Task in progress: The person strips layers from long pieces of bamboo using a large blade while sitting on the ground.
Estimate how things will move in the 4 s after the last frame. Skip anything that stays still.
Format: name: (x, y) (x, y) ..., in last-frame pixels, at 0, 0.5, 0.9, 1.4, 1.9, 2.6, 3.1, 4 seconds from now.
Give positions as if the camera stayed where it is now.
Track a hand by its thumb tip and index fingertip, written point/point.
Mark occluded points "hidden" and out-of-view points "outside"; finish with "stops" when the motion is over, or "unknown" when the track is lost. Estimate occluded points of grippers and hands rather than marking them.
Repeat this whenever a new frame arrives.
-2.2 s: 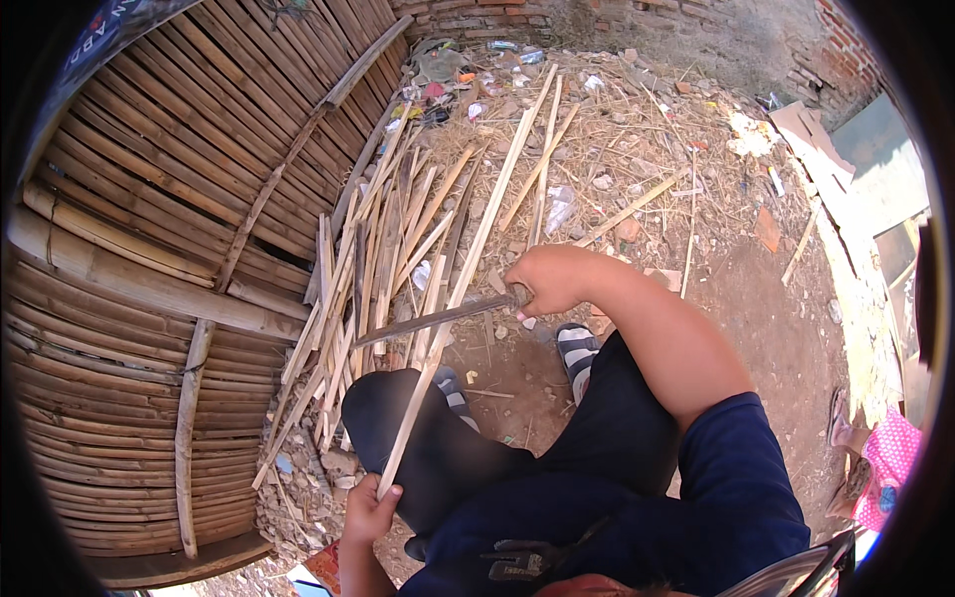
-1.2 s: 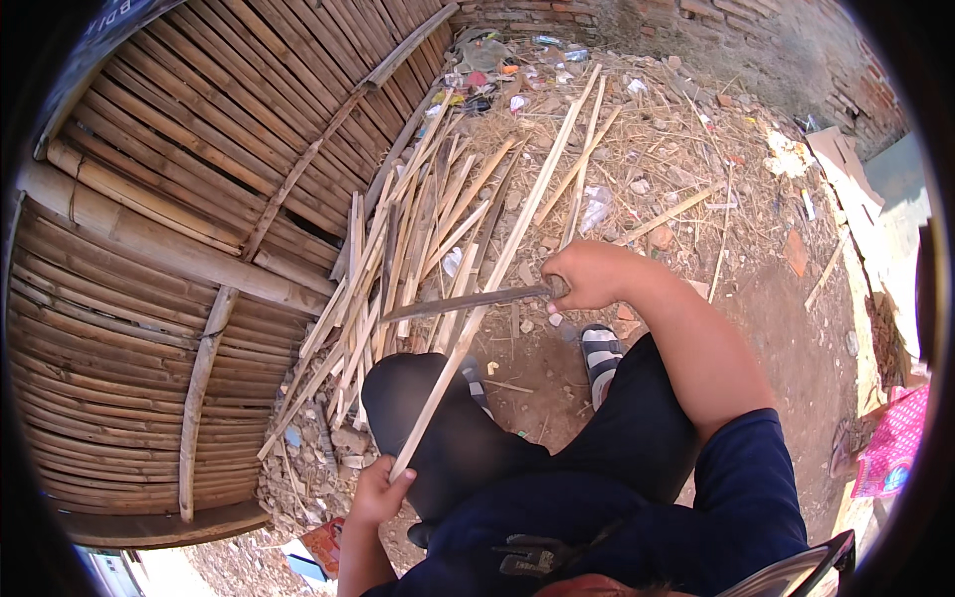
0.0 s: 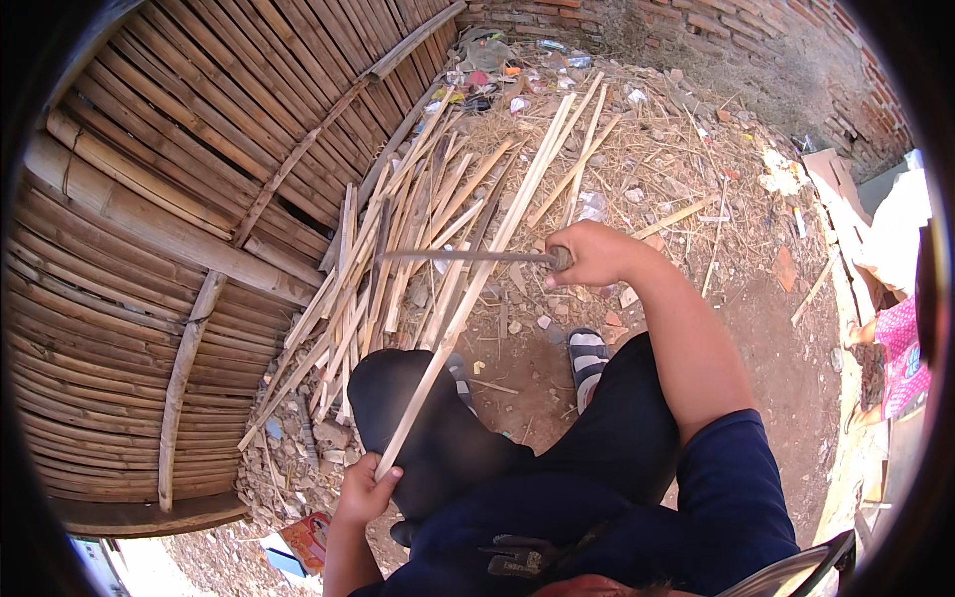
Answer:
machete with wooden handle: (477, 255) (487, 257) (486, 268) (494, 257) (475, 284) (575, 161) (577, 166) (454, 322)
right hand: (556, 286)/(558, 262) (563, 287)/(569, 260) (566, 287)/(573, 260) (572, 279)/(577, 253) (558, 291)/(563, 264) (590, 222)/(601, 203) (590, 228)/(606, 215) (538, 312)/(541, 283)

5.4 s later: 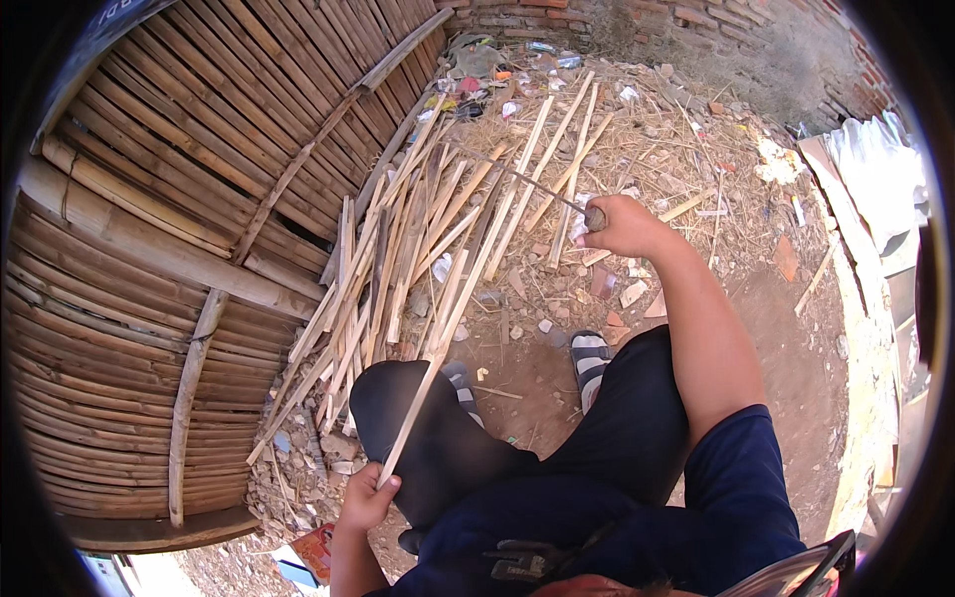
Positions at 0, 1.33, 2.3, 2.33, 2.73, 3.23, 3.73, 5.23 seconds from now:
machete with wooden handle: (546, 190) (474, 303) (487, 264) (471, 298) (479, 257) (478, 241) (489, 223) (571, 140)
long pale bamboo strip: (475, 275) (470, 278) (469, 282) (471, 280) (465, 277) (460, 280) (460, 275) (504, 264)
left hand: (398, 476)/(390, 486) (404, 474)/(395, 482) (404, 475)/(392, 481) (404, 475)/(392, 481) (402, 475)/(392, 482) (404, 475)/(393, 480) (403, 473)/(392, 481) (420, 468)/(396, 466)
right hand: (575, 255)/(585, 235) (555, 313)/(551, 285) (562, 296)/(557, 266) (558, 305)/(552, 275) (554, 293)/(555, 263) (548, 292)/(552, 258) (556, 277)/(563, 250) (547, 194)/(554, 202)

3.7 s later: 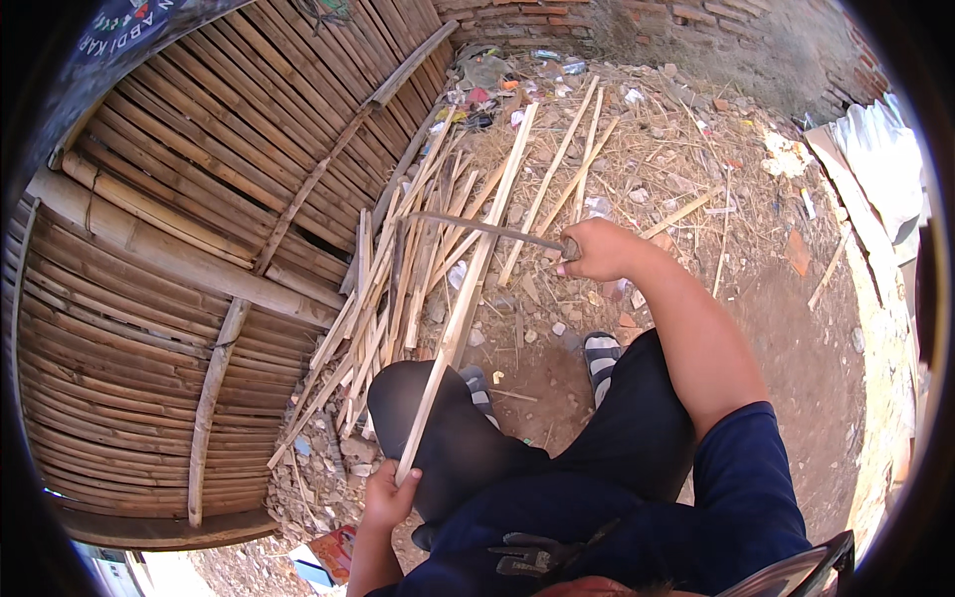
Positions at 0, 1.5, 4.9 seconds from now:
machete with wooden handle: (497, 230) (569, 147) (589, 158)
long pale bamboo strip: (472, 281) (511, 267) (519, 271)
right hand: (562, 279)/(568, 253) (548, 199)/(556, 207) (544, 218)/(556, 220)

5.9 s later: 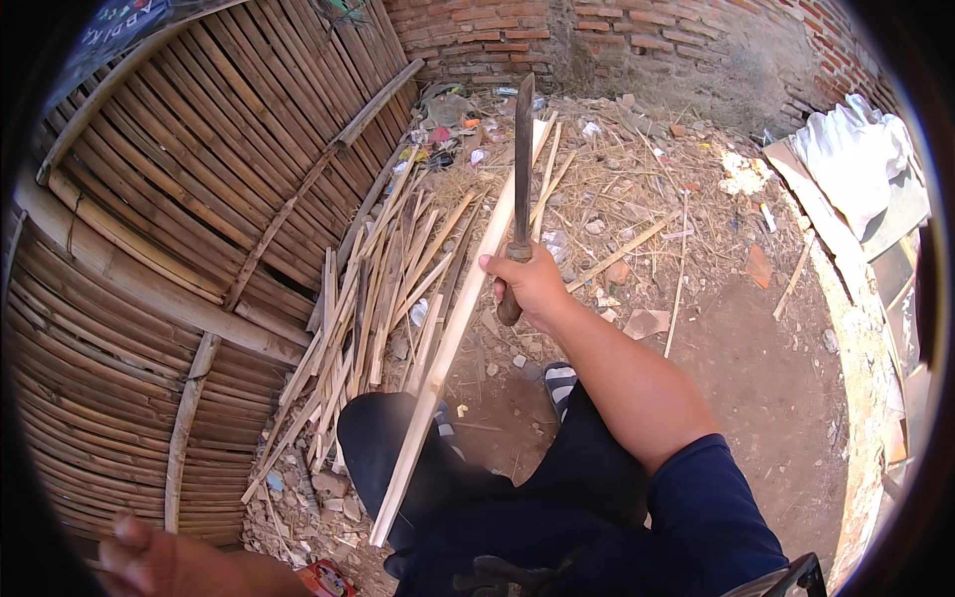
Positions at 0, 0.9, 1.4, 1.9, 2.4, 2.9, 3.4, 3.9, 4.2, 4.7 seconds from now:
machete with wooden handle: (522, 191) (445, 302) (478, 230) (419, 354) (426, 300) (448, 269) (475, 241) (490, 232) (428, 370) (426, 371)
long pale bamboo strip: (466, 303) (406, 331) (418, 366) (396, 343) (421, 337) (432, 339) (446, 348) (444, 342) (447, 340) (432, 337)
right hand: (487, 260)/(503, 261) (513, 308)/(523, 283) (528, 277)/(539, 254) (491, 353)/(493, 330) (491, 333)/(495, 312) (501, 323)/(502, 296) (517, 301)/(525, 276) (522, 296)/(537, 277) (503, 359)/(508, 333) (500, 362)/(503, 335)

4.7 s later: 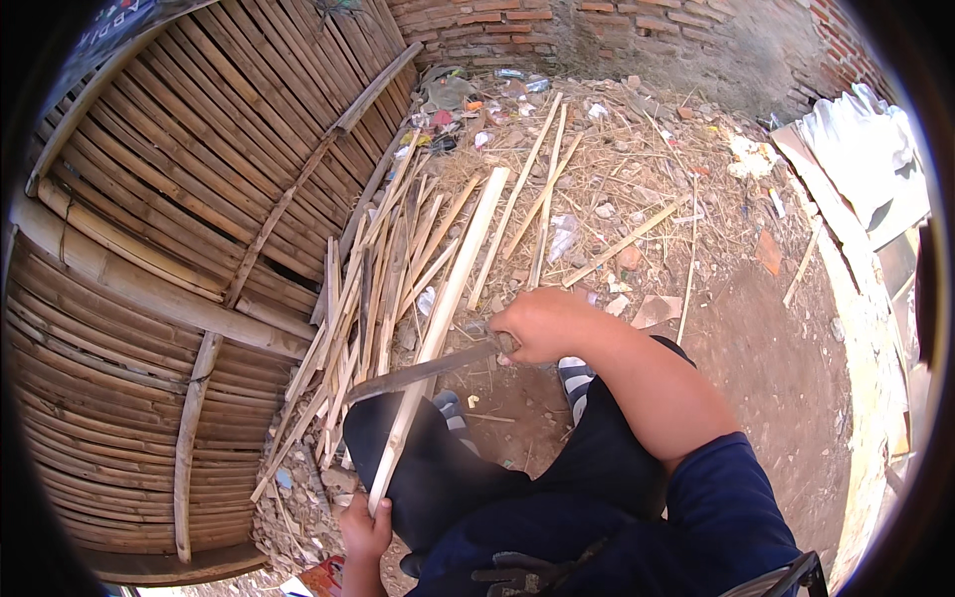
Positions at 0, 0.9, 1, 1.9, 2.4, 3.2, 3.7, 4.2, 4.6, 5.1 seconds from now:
machete with wooden handle: (434, 367) (450, 257) (421, 361) (498, 196) (481, 199) (425, 350) (436, 318) (455, 284) (516, 195) (494, 206)
long pale bamboo strip: (437, 328) (451, 287) (449, 292) (464, 298) (437, 296) (462, 308) (452, 295) (462, 297) (472, 302) (460, 294)
left hand: (387, 499)/(375, 507) (412, 475)/(393, 483) stops
right hand: (512, 355)/(514, 326) (516, 298)/(527, 274) (501, 347)/(509, 320) (536, 265)/(548, 246) (527, 271)/(538, 250) (502, 358)/(503, 330) (515, 342)/(513, 305) (528, 322)/(532, 293) (548, 261)/(560, 243) (545, 271)/(560, 253)

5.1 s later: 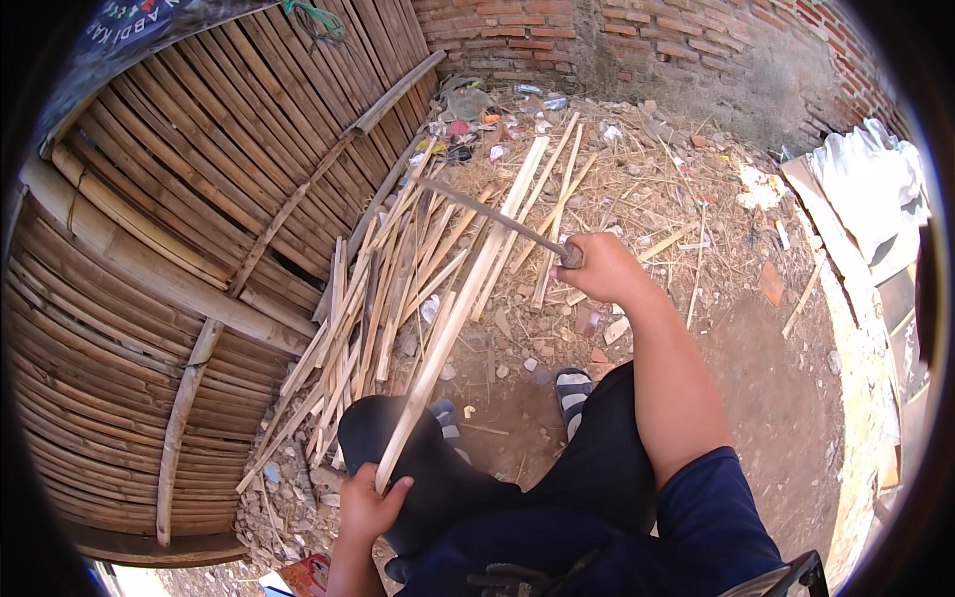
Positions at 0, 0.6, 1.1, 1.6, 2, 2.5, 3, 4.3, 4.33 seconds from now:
machete with wooden handle: (504, 219) (530, 214) (481, 266) (457, 335) (452, 345) (468, 306) (489, 268) (512, 197) (489, 213)
long pale bamboo strip: (464, 304) (471, 307) (465, 303) (476, 311) (476, 307) (476, 307) (476, 311) (500, 220) (500, 219)
left hand: (408, 482)/(383, 487) (409, 482)/(384, 487) (408, 482)/(383, 488) (411, 480)/(386, 485) (413, 479)/(388, 484) (411, 479)/(385, 485) (412, 480)/(385, 483) (399, 356)/(383, 359) (401, 357)/(384, 360)
right hand: (550, 287)/(565, 271) (554, 286)/(567, 267) (550, 313)/(560, 291) (535, 344)/(541, 315) (533, 357)/(535, 327) (541, 334)/(548, 309) (551, 315)/(559, 289) (549, 263)/(564, 251) (538, 278)/(553, 262)

